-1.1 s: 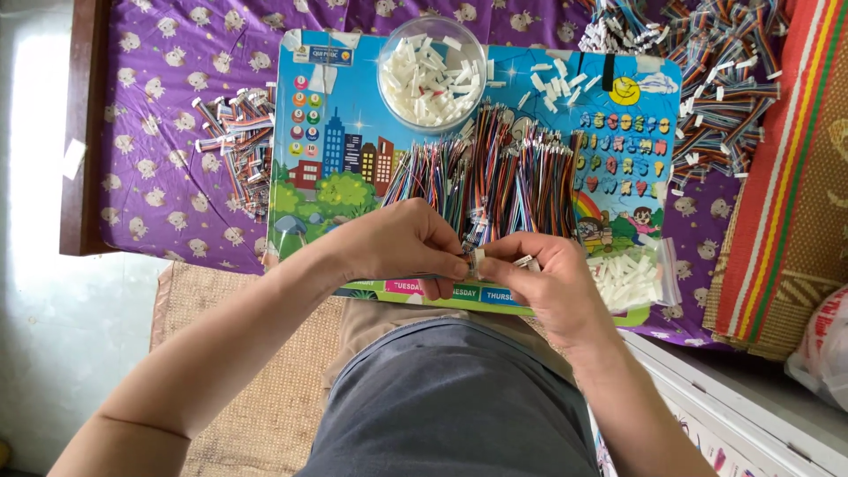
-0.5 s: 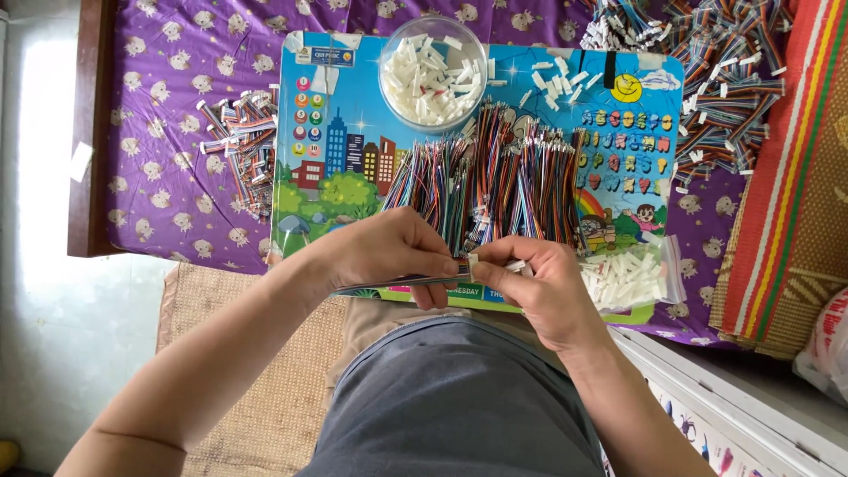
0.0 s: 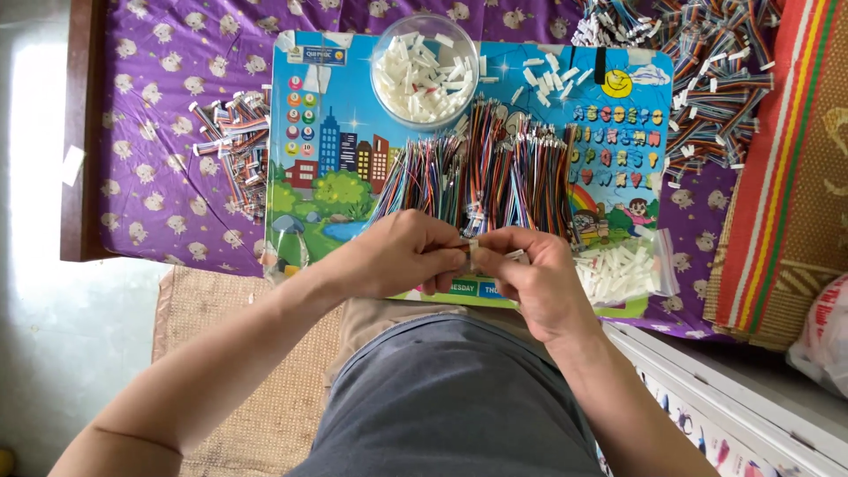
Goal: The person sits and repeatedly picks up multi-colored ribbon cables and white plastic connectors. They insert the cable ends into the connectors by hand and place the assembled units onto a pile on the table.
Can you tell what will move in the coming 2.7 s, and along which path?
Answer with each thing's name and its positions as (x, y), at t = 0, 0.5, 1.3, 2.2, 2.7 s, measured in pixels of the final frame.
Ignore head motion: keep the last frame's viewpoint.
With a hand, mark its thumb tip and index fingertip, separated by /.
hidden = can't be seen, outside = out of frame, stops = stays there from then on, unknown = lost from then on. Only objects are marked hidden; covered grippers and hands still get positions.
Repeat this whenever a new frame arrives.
small white plastic connector: (473, 248) (478, 235) (492, 242) stops
left hand: (460, 258)/(455, 282) (459, 249)/(449, 262) (465, 238)/(474, 240) (471, 239)/(478, 244) (473, 241)/(467, 251)
right hand: (474, 252)/(472, 244) (479, 245)/(476, 235) (496, 248)/(488, 240) (502, 247)/(492, 239) (495, 252)/(488, 243)

